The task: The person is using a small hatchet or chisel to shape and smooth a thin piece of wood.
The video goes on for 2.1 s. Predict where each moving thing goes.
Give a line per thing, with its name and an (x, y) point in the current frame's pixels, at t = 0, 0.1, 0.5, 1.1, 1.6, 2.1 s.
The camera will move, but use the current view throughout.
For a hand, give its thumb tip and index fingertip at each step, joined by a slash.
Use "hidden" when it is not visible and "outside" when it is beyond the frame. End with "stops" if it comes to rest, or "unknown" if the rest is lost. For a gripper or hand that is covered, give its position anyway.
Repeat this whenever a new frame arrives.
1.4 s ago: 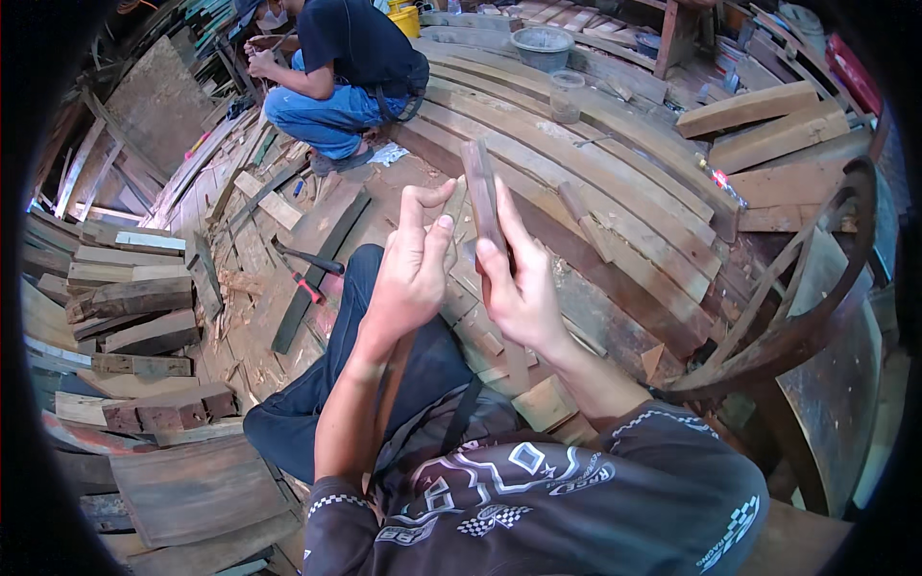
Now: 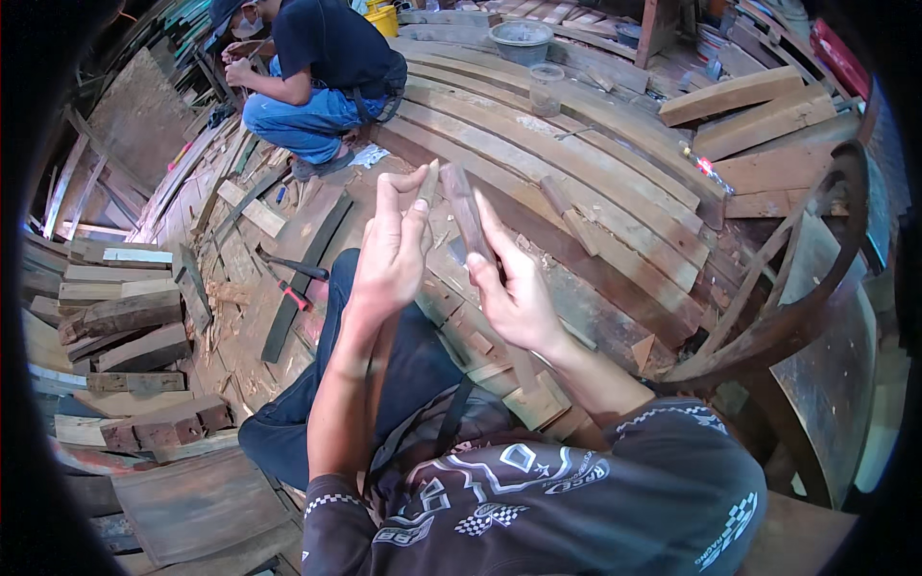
thin pointed wooden stick: (386, 337) (393, 339) (412, 364) (426, 385) stops
long dark wooden sanding block: (480, 256) (497, 250) (567, 226) (585, 226) stops
left hand: (420, 201)/(422, 174) (423, 204)/(427, 175) (460, 236)/(466, 195) (486, 255)/(491, 215) (490, 258)/(495, 216) (495, 262)/(499, 219)
right hand: (474, 256)/(485, 189) (490, 251)/(505, 187) (549, 229)/(561, 177) (561, 237)/(578, 175) (566, 233)/(584, 174) (562, 236)/(583, 169)

